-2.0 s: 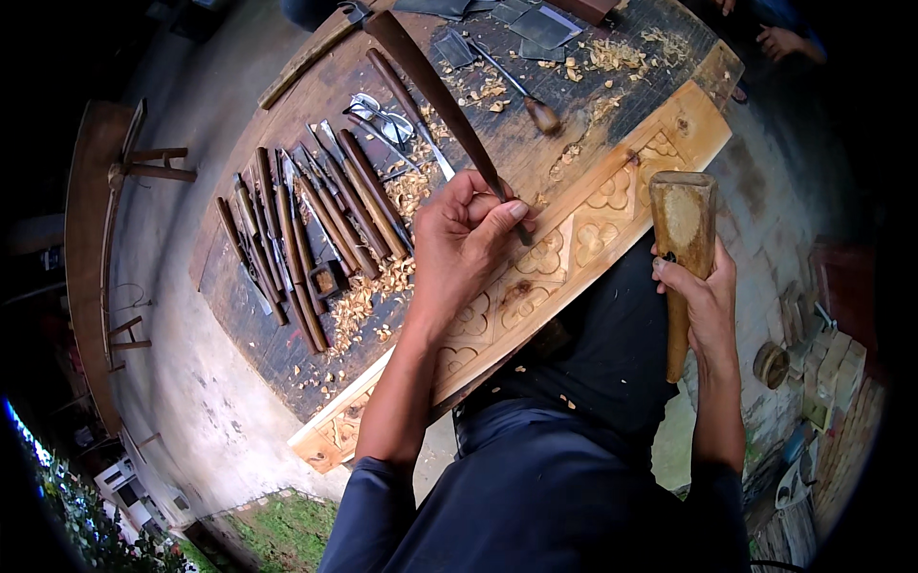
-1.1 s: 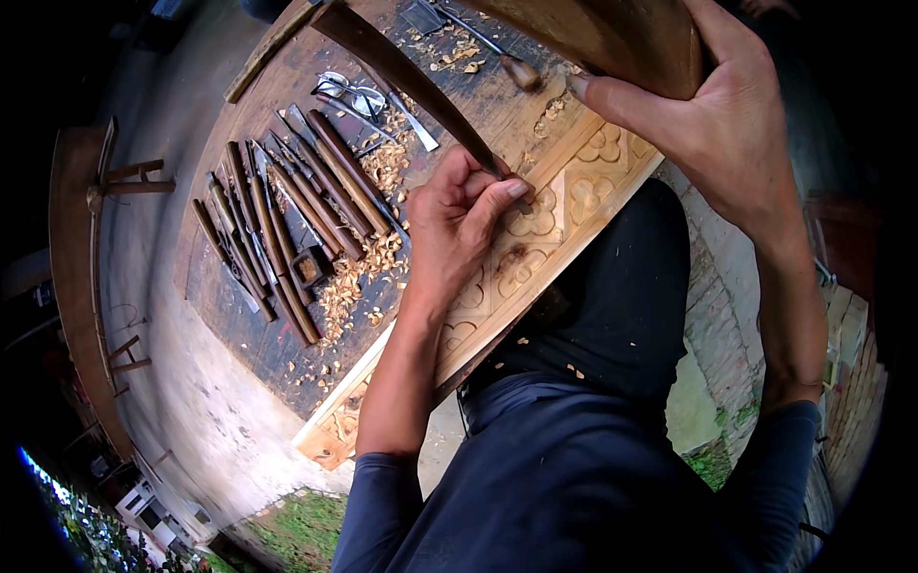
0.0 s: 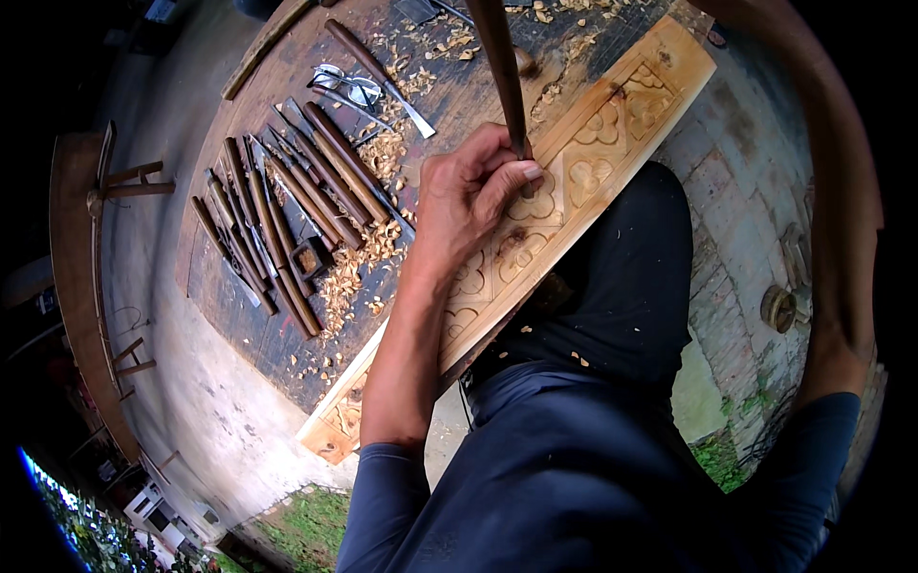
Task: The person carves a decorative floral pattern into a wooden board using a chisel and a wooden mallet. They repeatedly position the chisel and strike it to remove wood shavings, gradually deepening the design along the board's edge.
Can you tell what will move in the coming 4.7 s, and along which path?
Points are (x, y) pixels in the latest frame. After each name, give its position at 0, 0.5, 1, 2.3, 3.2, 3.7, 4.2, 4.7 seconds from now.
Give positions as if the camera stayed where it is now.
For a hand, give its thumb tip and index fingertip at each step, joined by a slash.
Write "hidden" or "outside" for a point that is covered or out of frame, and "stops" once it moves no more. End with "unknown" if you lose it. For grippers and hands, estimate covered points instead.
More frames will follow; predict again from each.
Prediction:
long wooden-handled chisel: (502, 69) (499, 70) (471, 88) (382, 204) (385, 172) (394, 169) (389, 164) (407, 168)
wooden mallet: hidden hidden hidden (397, 49) (256, 73) (238, 131) (206, 61) (250, 158)
left hand: (532, 162)/(526, 157) (532, 165)/(523, 156) (526, 174)/(514, 164) (498, 185)/(471, 188) (500, 179)/(471, 181) (506, 180)/(475, 180) (504, 177)/(476, 179) (511, 184)/(484, 180)

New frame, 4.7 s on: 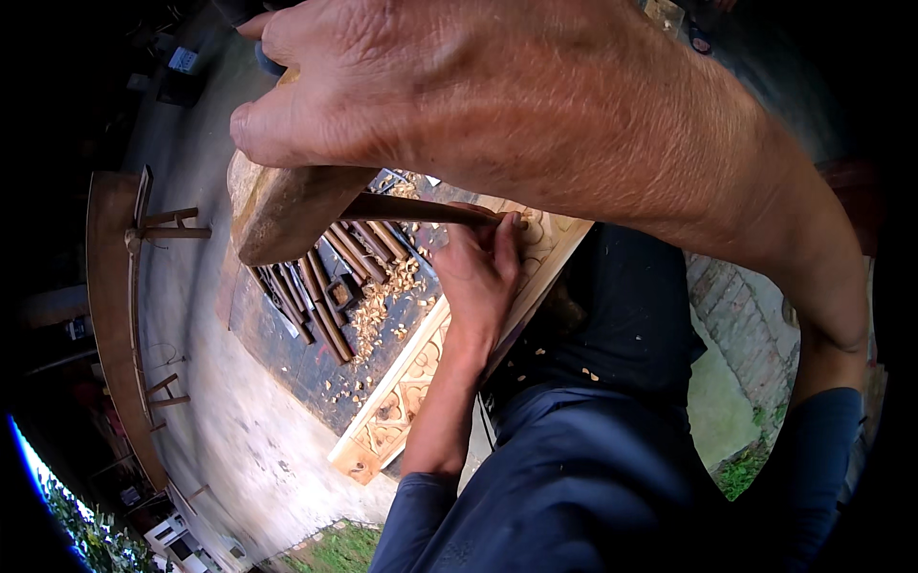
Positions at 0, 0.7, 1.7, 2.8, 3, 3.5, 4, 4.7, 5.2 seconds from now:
long wooden-handled chisel: (419, 211) (390, 251) (428, 217) (373, 248) (379, 271) (285, 375) (334, 389) (646, 344) (629, 343)
wooden mallet: (298, 203) (391, 123) (381, 96) (626, 123) (634, 179) (628, 179) (636, 183) (702, 230) (785, 291)
left hand: (506, 217)/(483, 216) (465, 222)/(450, 227) (514, 217)/(496, 216) (449, 223)/(435, 217) (430, 253)/(435, 247) (308, 331)/(310, 329) (360, 313)/(358, 316) (648, 365)/(652, 329) (648, 385)/(621, 340)
right hand: (402, 117)/(369, 77) (421, 120)/(396, 75) (432, 78)/(408, 32) (611, 165)/(609, 106) (611, 182)/(612, 166) (611, 187)/(611, 171) (620, 189)/(619, 175) (688, 234)/(685, 205) (751, 291)/(775, 239)

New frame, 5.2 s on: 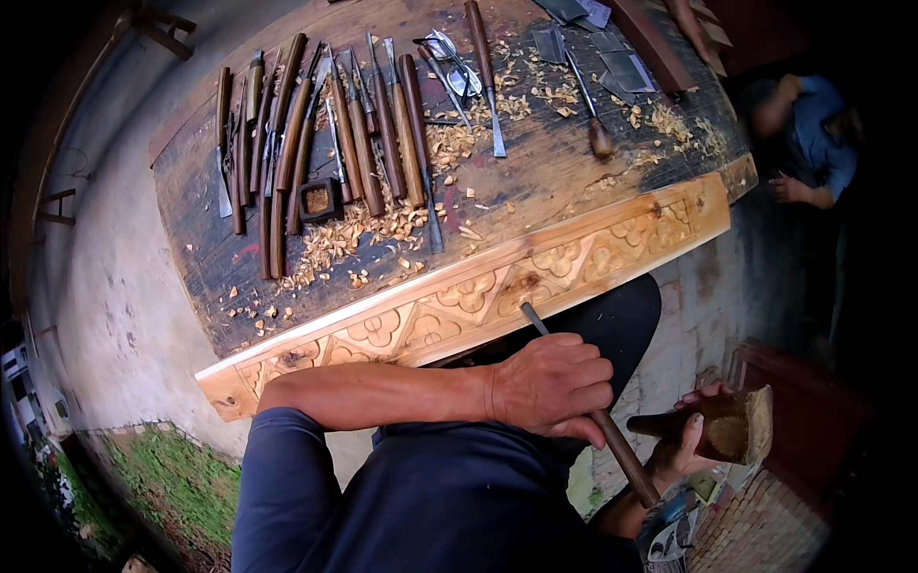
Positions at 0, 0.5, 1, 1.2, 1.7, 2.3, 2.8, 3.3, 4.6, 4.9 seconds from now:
long wooden-handled chisel: (594, 408) (593, 404) (594, 404) (592, 404) (601, 403) (608, 394) (610, 390) (615, 377) (404, 381) (425, 394)
wooden mallet: (717, 425) (721, 437) (721, 456) (720, 456) (725, 475) (711, 528) (743, 531) (753, 465) (660, 296) (653, 247)
left hand: (595, 450)/(589, 403) (594, 445)/(590, 396) (596, 446)/(589, 395) (593, 446)/(582, 396) (600, 442)/(586, 391) (607, 437)/(584, 383) (613, 429)/(590, 375) (614, 416)/(596, 366) (484, 334)/(470, 326) (493, 335)/(479, 335)
right hand: (695, 413)/(726, 386) (694, 425)/(730, 391) (689, 443)/(734, 406) (707, 441)/(725, 410) (736, 461)/(725, 433) (717, 505)/(764, 488) (760, 481)/(790, 475) (748, 443)/(803, 422) (633, 318)/(644, 281) (626, 292)/(684, 213)

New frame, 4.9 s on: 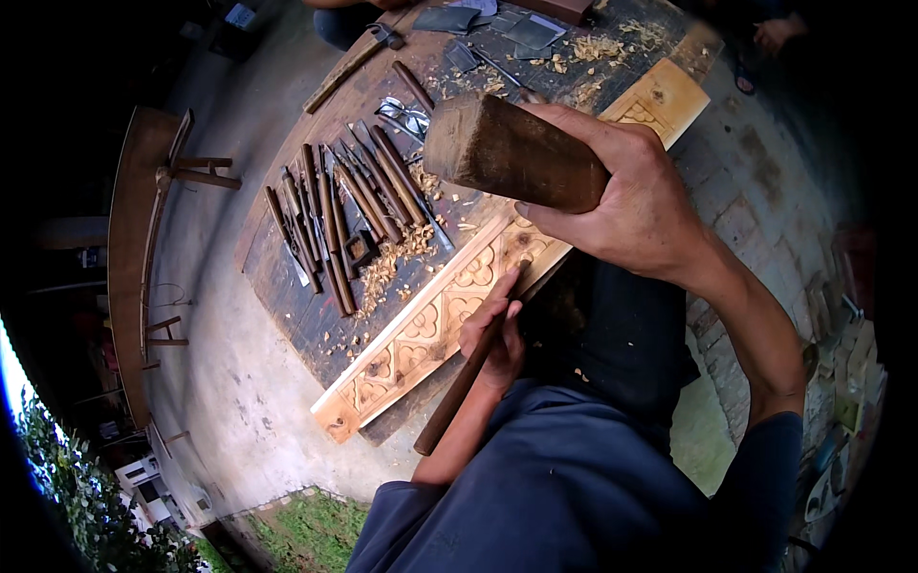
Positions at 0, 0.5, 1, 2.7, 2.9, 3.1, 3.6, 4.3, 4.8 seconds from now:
long wooden-handled chisel: (472, 367) (523, 366) (546, 370) (583, 351) (588, 350) (596, 338) (598, 333) (416, 302) (432, 312)
wooden mallet: (524, 155) (718, 294) (677, 440) (651, 472) (634, 465) (670, 475) (693, 453) (764, 319) (622, 216)
left hand: (519, 302)/(501, 304) (545, 296)/(529, 294) (556, 300)/(537, 300) (562, 289)/(543, 286) (562, 286)/(543, 284) (563, 284)/(546, 280) (566, 284)/(548, 278) (471, 265)/(465, 259) (487, 283)/(481, 277)
right hand: (536, 201)/(524, 114) (683, 262)/(709, 198) (671, 395)/(718, 403) (665, 430)/(671, 499) (671, 407)/(645, 475) (701, 401)/(715, 470) (733, 369)/(750, 423) (715, 291)/(767, 233) (603, 247)/(622, 153)

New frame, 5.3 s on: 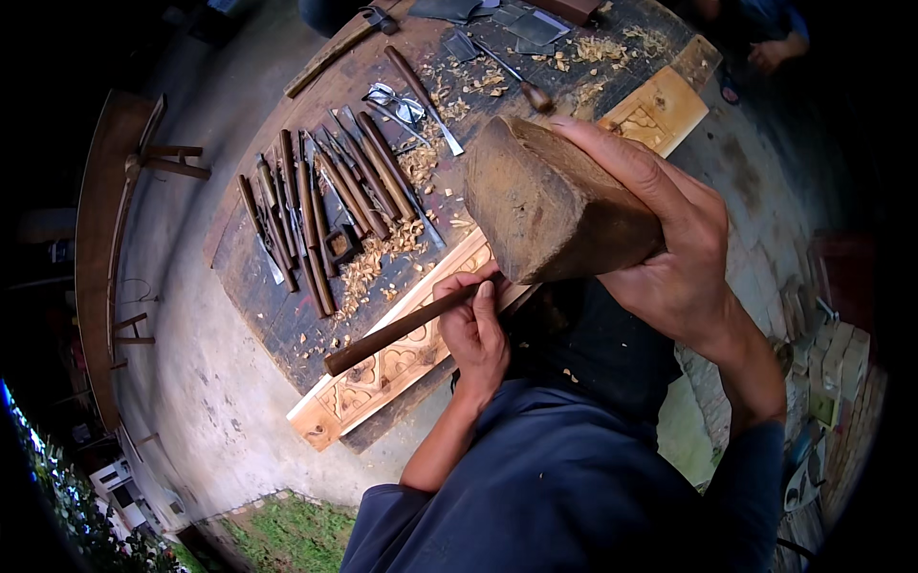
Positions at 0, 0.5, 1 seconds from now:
wooden mallet: (562, 203) (515, 198) (488, 202)
right hand: (570, 228)/(572, 124) (543, 217)/(521, 111) (517, 213)/(486, 105)

